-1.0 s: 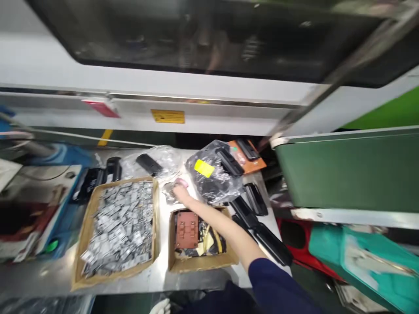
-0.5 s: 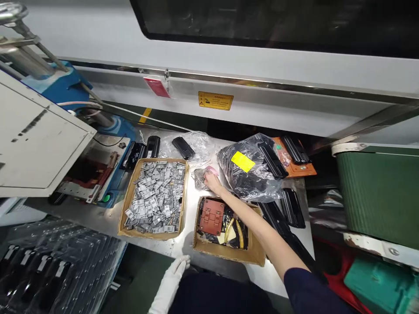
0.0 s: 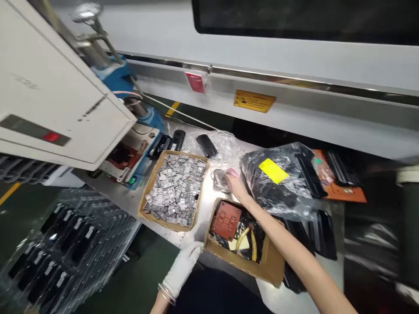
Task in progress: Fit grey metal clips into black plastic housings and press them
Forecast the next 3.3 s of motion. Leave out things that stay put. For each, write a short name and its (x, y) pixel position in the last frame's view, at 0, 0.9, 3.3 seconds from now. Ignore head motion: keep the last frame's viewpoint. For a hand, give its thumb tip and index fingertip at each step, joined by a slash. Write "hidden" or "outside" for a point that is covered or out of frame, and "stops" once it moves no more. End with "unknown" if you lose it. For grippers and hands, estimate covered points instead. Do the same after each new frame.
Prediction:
right hand: (223, 179)/(222, 178) (240, 246)/(236, 243) (228, 176)/(222, 172)

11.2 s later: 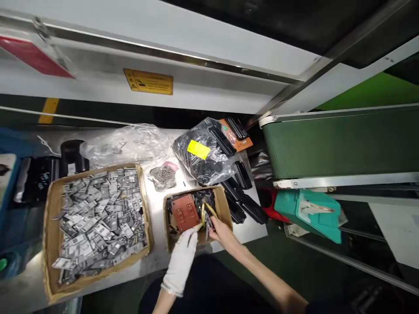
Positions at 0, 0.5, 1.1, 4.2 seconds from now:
grey metal clip: (209, 227) (227, 228) (238, 242) hidden
left hand: (190, 233)/(192, 228) (206, 217)/(207, 212) (207, 213)/(207, 211) unknown
right hand: (209, 226)/(204, 225) (231, 232)/(223, 223) (244, 235)/(233, 228) (187, 208)/(184, 207)

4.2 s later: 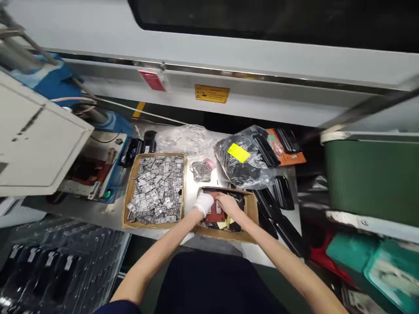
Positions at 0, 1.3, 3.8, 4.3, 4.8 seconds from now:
right hand: (218, 205)/(215, 204) (199, 177)/(200, 174) (218, 204)/(219, 204) (217, 205)/(216, 210) (233, 212)/(226, 205)

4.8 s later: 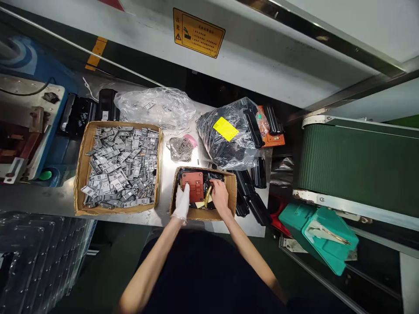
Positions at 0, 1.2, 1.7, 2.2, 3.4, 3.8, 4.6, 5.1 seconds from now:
grey metal clip: (213, 182) (213, 213) (211, 212) (203, 185) (199, 187) (199, 188) (204, 196) (210, 207)
grey metal clip: hidden hidden hidden (160, 154) hidden hidden hidden (171, 206)
left hand: (188, 185)/(182, 183) (157, 106)/(154, 101) unknown
right hand: (212, 190)/(206, 183) (218, 203)/(213, 204) (213, 209)/(212, 205) (206, 189)/(200, 186) (200, 186)/(197, 184) (199, 188)/(198, 185) (194, 187)/(196, 184) (212, 198)/(205, 191)

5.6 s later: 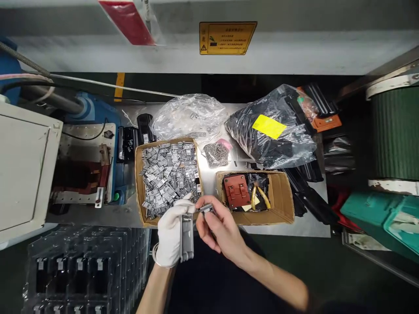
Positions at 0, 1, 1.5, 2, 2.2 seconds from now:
left hand: (186, 217)/(188, 212) (169, 194)/(171, 189) (181, 195)/(181, 192) (199, 203)/(197, 199) (208, 197)/(205, 193)
right hand: (203, 210)/(197, 210) (208, 123)/(199, 128) (213, 159)/(213, 156) (221, 155)/(220, 153) (229, 158)/(226, 158)

